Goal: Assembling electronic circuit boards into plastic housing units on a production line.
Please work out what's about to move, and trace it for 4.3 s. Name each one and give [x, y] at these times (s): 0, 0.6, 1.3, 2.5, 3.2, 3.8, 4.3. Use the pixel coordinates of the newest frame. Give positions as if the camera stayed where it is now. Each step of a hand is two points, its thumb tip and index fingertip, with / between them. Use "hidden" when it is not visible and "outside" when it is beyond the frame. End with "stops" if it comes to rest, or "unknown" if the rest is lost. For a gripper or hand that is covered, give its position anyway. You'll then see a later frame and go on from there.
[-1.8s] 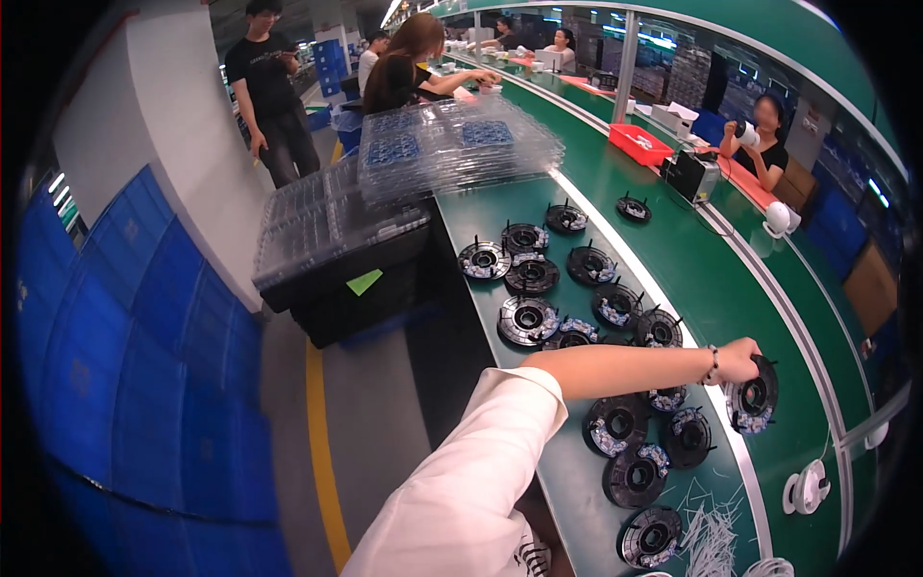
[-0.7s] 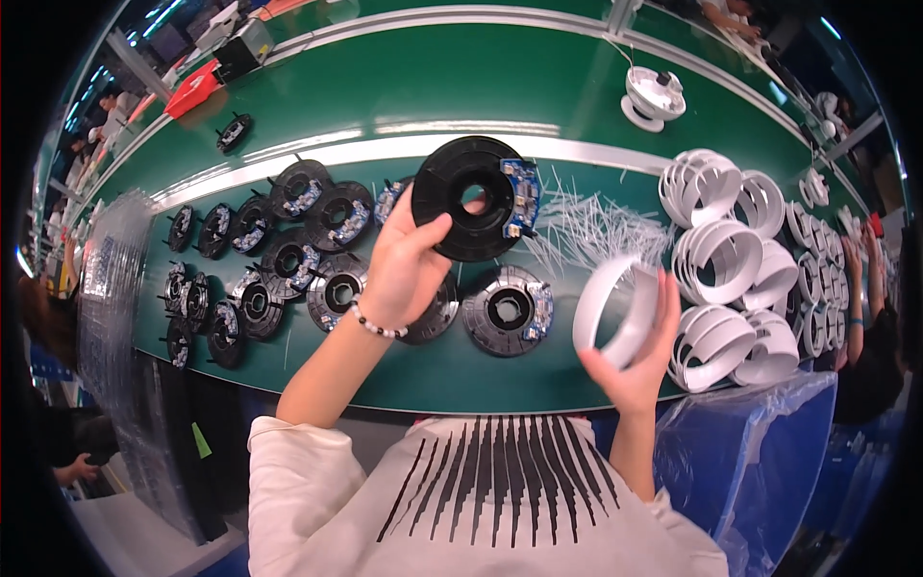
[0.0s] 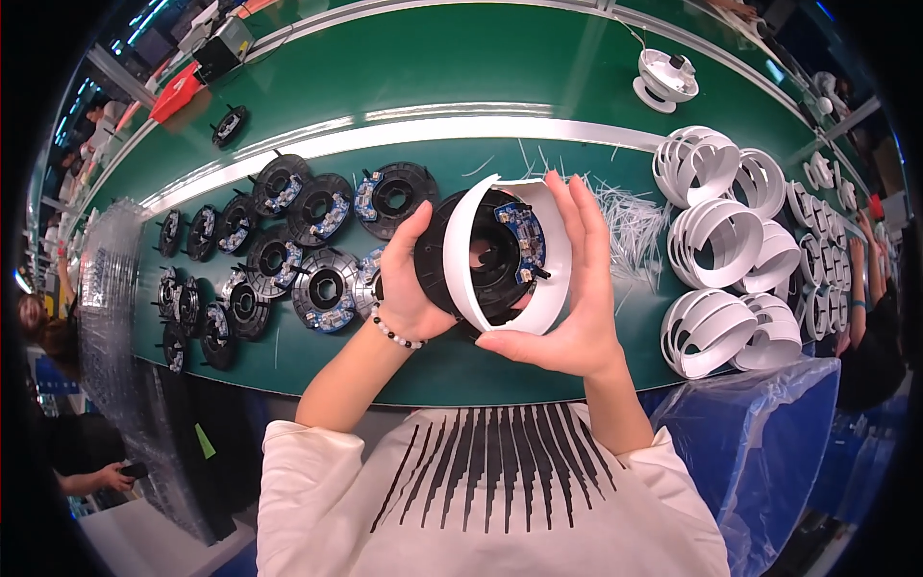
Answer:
black disc with circuit board: [480, 255] [503, 271] [500, 277] [564, 300] [551, 304] [602, 235] [552, 49]
white plastic housing ring: [508, 260] [522, 269] [507, 280] [587, 279] [563, 281] [624, 202] [543, 55]
left hand: [421, 202]/[492, 196] [440, 209]/[510, 210] [425, 219]/[511, 218] [497, 205]/[547, 246] [543, 301]/[510, 227] [542, 208]/[522, 153] [528, 101]/[533, 80]
right hand: [487, 333]/[580, 178] [503, 339]/[574, 179] [498, 351]/[523, 202] [565, 296]/[599, 255] [581, 305]/[604, 245] [574, 270]/[593, 216] [687, 380]/[714, 369]

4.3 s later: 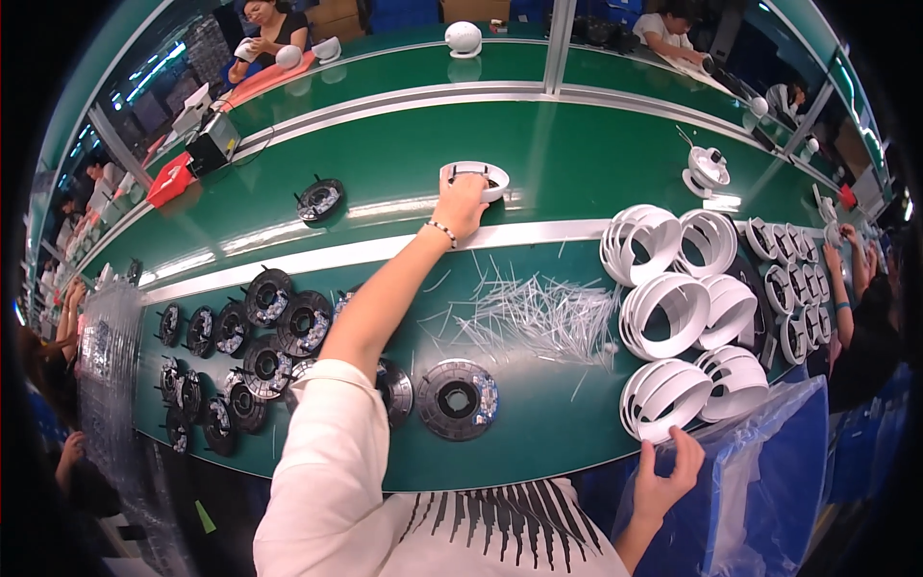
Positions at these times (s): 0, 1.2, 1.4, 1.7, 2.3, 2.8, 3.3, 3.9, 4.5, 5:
black disc with circuit board: [477, 182] [562, 205] stops
white plastic housing ring: [476, 182] [562, 206] stops
black disc with circuit board: [320, 201] [348, 193] [355, 213] [386, 340] [394, 365] [400, 350] [433, 363] [457, 407] [451, 412] [443, 403]
white plastic housing ring: [668, 400] [665, 398] [678, 398] [604, 468] [561, 428] [559, 416] [563, 406] [477, 411] [459, 412] [448, 403]
left hand: [484, 206]/[486, 186] [331, 182]/[331, 170] [326, 203]/[327, 188] [360, 352]/[347, 322] [399, 357]/[388, 334] [366, 359]/[358, 330] [416, 379]/[395, 328] [373, 363]/[474, 374] [385, 370]/[472, 357] [433, 420]/[454, 360]
right hand: [651, 445]/[675, 431] [652, 447]/[659, 438] [660, 445]/[669, 442] [543, 485]/[564, 499] [569, 401]/[573, 388] [563, 383]/[597, 322] [543, 446]/[595, 363] [453, 473]/[532, 354] [444, 465]/[505, 353] [426, 447]/[506, 347]

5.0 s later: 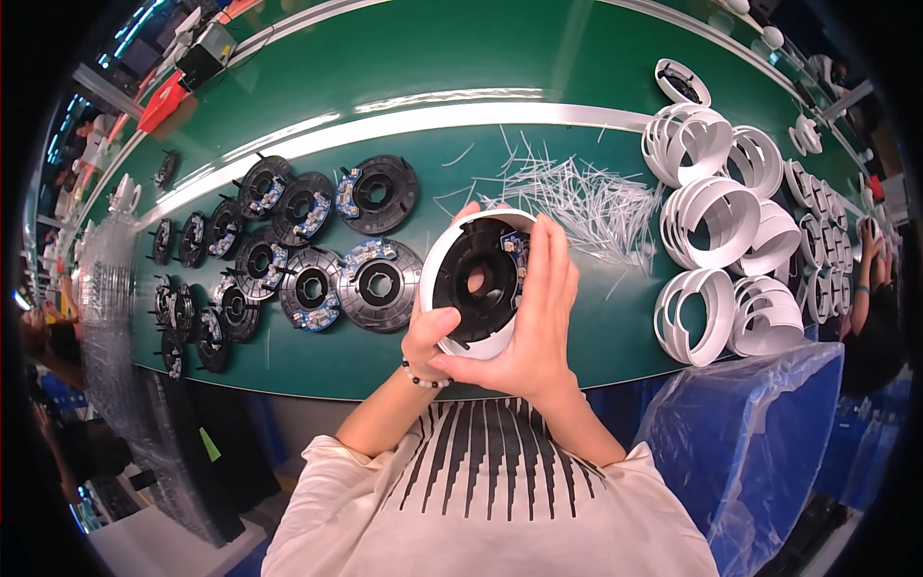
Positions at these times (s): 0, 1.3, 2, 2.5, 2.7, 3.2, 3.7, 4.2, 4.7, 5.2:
black disc with circuit board: [479, 280] [469, 67] [688, 78] stops
white plastic housing ring: [480, 284] [471, 70] [688, 78] stops
black disc with circuit board: [481, 296] [481, 296] [481, 296] [480, 288] [482, 284] [529, 293] [527, 316] [525, 310] [543, 307] [540, 307]
white plastic housing ring: [698, 316] [698, 316] [645, 323] [577, 339] [580, 323] [555, 305] [541, 321] [553, 318] [546, 317] [538, 313]
left hand: [450, 314]/[478, 240] [435, 40]/[457, 50] [475, 275]/[502, 226] [457, 278]/[448, 238] [470, 275]/[459, 250] [506, 306]/[526, 234] [467, 263]/[536, 264] [467, 258]/[528, 257] [492, 257]/[556, 244] [465, 289]/[552, 260]
right hand: [440, 350]/[546, 225] [678, 350]/[706, 331] [616, 385]/[626, 373] [568, 392]/[588, 290] [565, 375]/[604, 273] [517, 387]/[616, 254] [526, 401]/[609, 252] [525, 415]/[612, 257] [519, 381]/[603, 263] [520, 379]/[591, 246]

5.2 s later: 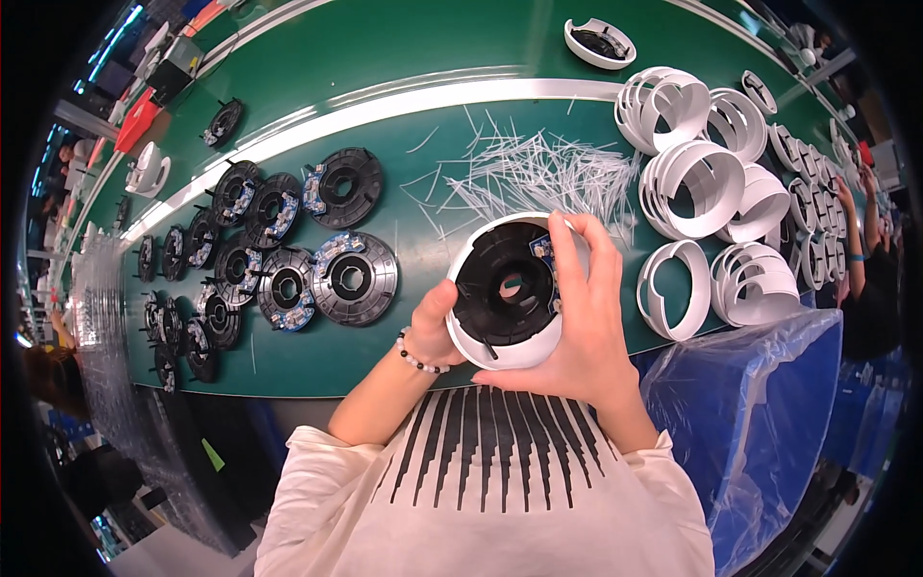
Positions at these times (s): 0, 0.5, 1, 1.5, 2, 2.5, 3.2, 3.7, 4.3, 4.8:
black disc with circuit board: [508, 286] [490, 253] [490, 258] [477, 61] [490, 32] stops
white plastic housing ring: [508, 293] [491, 252] [495, 263] [478, 64] [493, 35] stops
black disc with circuit board: [224, 121] [224, 121] [224, 121] [224, 121] [224, 121] [285, 68] [380, 176] [451, 270] [466, 279] [439, 266]
white plastic housing ring: [675, 290] [675, 290] [675, 290] [675, 290] [701, 311] [564, 304] [568, 263] [475, 272] [476, 284] [493, 257]
left hand: [427, 273]/[522, 236] [409, 220]/[489, 195] [432, 199]/[510, 213] [439, 31]/[465, 47] [355, 20]/[339, 21] [298, 82]/[277, 68] [374, 194]/[375, 162] [346, 241]/[461, 228] [411, 241]/[464, 225] [384, 236]/[453, 206]
right hand: [499, 363]/[558, 217] [473, 325]/[534, 225] [517, 305]/[533, 266] [675, 318]/[710, 296] [666, 345]/[676, 337] [523, 358]/[541, 313] [536, 343]/[622, 209] [452, 353]/[533, 204] [523, 357]/[478, 213] [482, 342]/[547, 198]

